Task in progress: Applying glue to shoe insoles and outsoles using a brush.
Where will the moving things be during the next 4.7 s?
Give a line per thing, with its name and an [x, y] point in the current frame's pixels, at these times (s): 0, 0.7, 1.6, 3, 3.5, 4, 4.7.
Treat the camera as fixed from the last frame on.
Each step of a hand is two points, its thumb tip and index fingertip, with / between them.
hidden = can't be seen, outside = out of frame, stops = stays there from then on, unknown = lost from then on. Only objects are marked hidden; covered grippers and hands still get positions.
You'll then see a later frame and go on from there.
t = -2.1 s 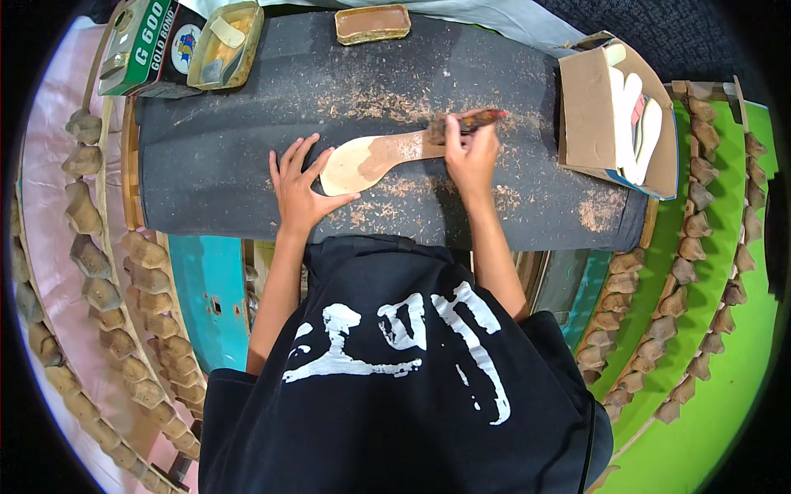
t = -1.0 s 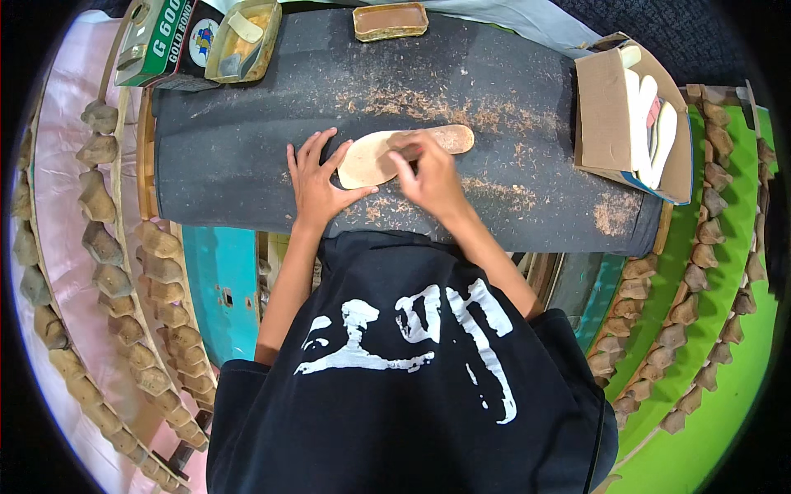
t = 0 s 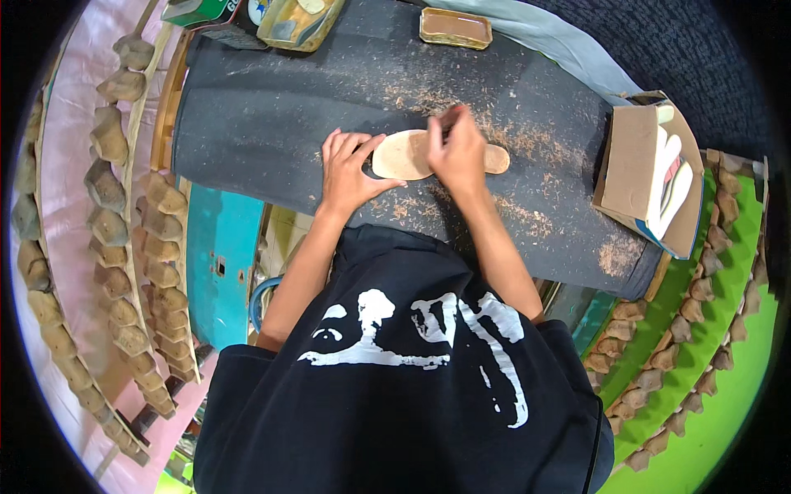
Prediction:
wooden-handled glue brush: [445, 125] [472, 82] [487, 14] [375, 144] [381, 136] [396, 149] [403, 161]
tan insole with cream reverse: [423, 156] [431, 146] [434, 143] [450, 142] [451, 141] [437, 131] [432, 134]
left hand: [400, 183]/[382, 139] [393, 175]/[372, 134] [399, 173]/[374, 136] [394, 164]/[377, 140] [396, 163]/[380, 125] [395, 160]/[385, 126] [389, 158]/[382, 127]
right hand: [426, 123]/[438, 119] [453, 78]/[458, 77] [468, 17]/[480, 14] [374, 139]/[379, 127] [376, 143]/[383, 129] [388, 158]/[395, 144] [391, 169]/[395, 158]

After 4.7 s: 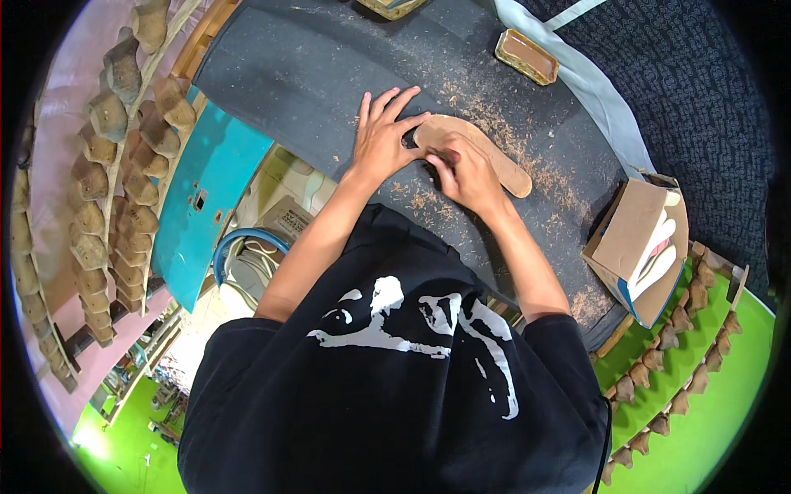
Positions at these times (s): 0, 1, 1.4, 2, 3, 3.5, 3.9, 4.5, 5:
wooden-handled glue brush: [444, 157] [495, 154] [476, 145] [483, 118] [558, 164] [595, 88] [571, 80] [550, 68] [550, 68]
tan insole with cream reverse: [473, 142] [467, 149] [477, 152] [465, 151] [476, 154] stops
left hand: [423, 148]/[429, 118] [422, 157]/[425, 119] [423, 157]/[424, 117] [423, 157]/[425, 118] [421, 158]/[422, 120] [445, 162]/[451, 90] [497, 100]/[491, 53] [426, 122]/[427, 106] [401, 113]/[409, 111]
right hand: [428, 160]/[438, 151] [470, 152]/[481, 147] [457, 140]/[469, 137] [460, 122]/[474, 115] [538, 158]/[552, 160] [579, 80]/[584, 84] [551, 66]/[554, 78] [545, 173]/[546, 168] [531, 188]/[531, 191]

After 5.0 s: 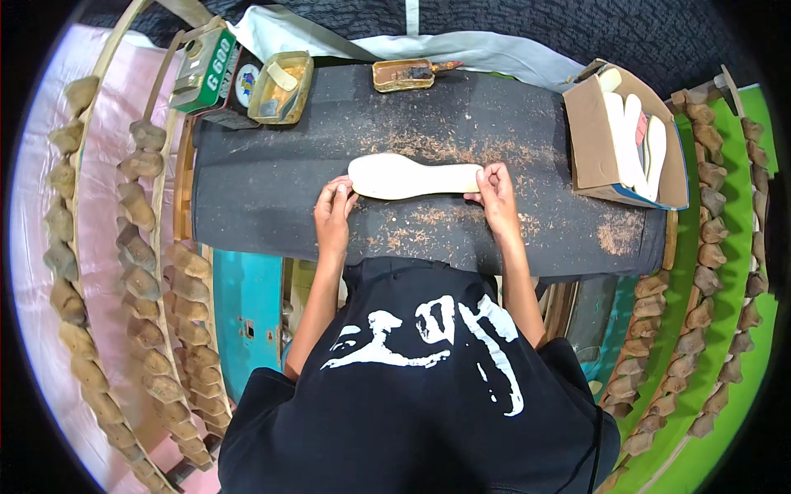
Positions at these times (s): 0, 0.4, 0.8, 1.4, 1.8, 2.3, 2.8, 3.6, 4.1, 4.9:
tan insole with cream reverse: [414, 179] [364, 226] [331, 336] [346, 396] [323, 383] [329, 375] [329, 375] [318, 386] [318, 386] hidden
left hand: [341, 186]/[349, 181] [304, 245]/[309, 235] [305, 351]/[301, 342] [346, 398]/[325, 398] [324, 383]/[304, 377] [332, 375]/[311, 368] [332, 374]/[310, 363] [352, 386]/[350, 384] [452, 300]/[452, 290] [603, 118]/[614, 107]
right hand: [477, 172]/[482, 174] [425, 198]/[433, 194] [377, 302]/[376, 298] [382, 399]/[369, 384] [366, 390]/[343, 384] [371, 381]/[355, 377] [373, 380]/[357, 373] [391, 364]/[380, 356] [481, 296]/[478, 286] [599, 150]/[596, 139]

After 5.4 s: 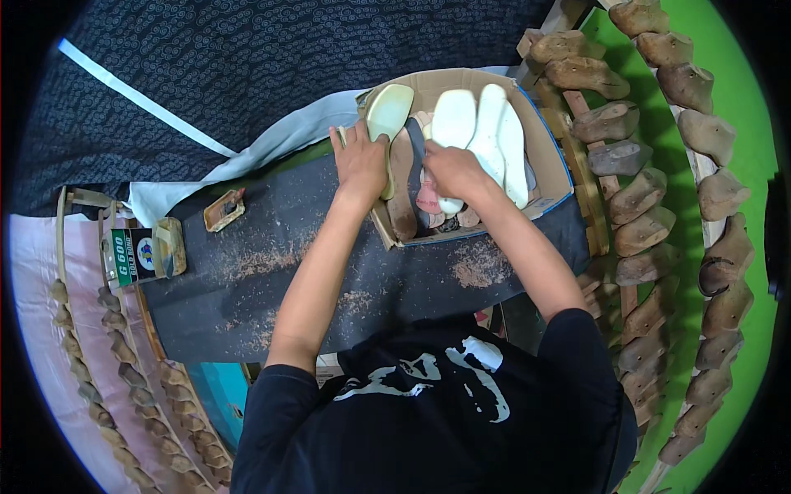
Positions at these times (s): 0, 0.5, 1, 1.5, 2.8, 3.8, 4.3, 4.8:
dark gray insole: [417, 154] [417, 154] [417, 154] [417, 154] [429, 148] [241, 275] [244, 304] [248, 299]
square-toed insole, white with brown reverse: [451, 146] [449, 137] [477, 138] stops
left hand: [370, 166]/[383, 140] [399, 151]/[397, 129] [407, 148]/[412, 144] [405, 132]/[416, 128] [410, 101]/[396, 101] [218, 272]/[226, 262] [235, 308]/[233, 319] [245, 306]/[235, 317]
right hand: [440, 184]/[433, 173] [447, 158]/[451, 159] [463, 168]/[462, 157] [431, 176]/[427, 159] [429, 131]/[432, 124] [299, 264]/[299, 248] [292, 282]/[298, 277] [303, 281]/[310, 272]

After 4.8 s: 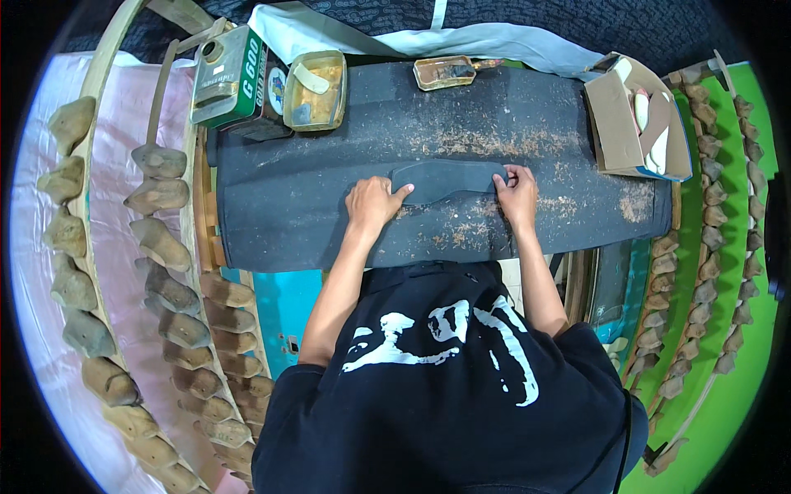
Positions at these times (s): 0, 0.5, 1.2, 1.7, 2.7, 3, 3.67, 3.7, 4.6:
wooden-handled glue brush: [473, 67] [473, 67] [468, 66] [418, 186] [489, 173] [406, 194] [465, 182] [476, 182] [518, 165]
left hand: [410, 192]/[384, 205] [414, 168]/[391, 165] [410, 144]/[404, 113] [399, 215]/[391, 169] [403, 208]/[393, 169] stops
right hand: [496, 176]/[505, 169] [489, 147]/[508, 127] [467, 67]/[469, 62] [423, 184]/[425, 179] [491, 171]/[495, 168] [412, 195]/[416, 189] [462, 183]/[467, 181] [474, 182]/[478, 180] [517, 158]/[521, 156]

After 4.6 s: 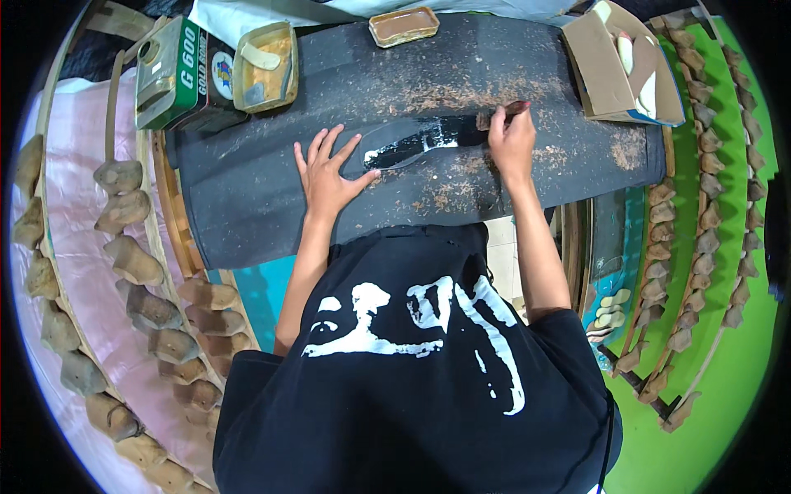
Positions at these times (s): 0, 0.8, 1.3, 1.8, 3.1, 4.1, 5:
wooden-handled glue brush: [499, 116] [441, 107] [402, 108] [369, 134] [375, 174] [441, 146] [459, 131]
left hand: [375, 174]/[359, 138] [369, 174]/[359, 141] [371, 173]/[353, 134] [373, 174]/[345, 123] [378, 178]/[358, 142] stops
right hand: [497, 108]/[502, 106] [434, 103]/[444, 102] [398, 106]/[403, 103] [371, 130]/[369, 121] [383, 166]/[375, 161] [432, 148]/[434, 146] [453, 131]/[459, 130]

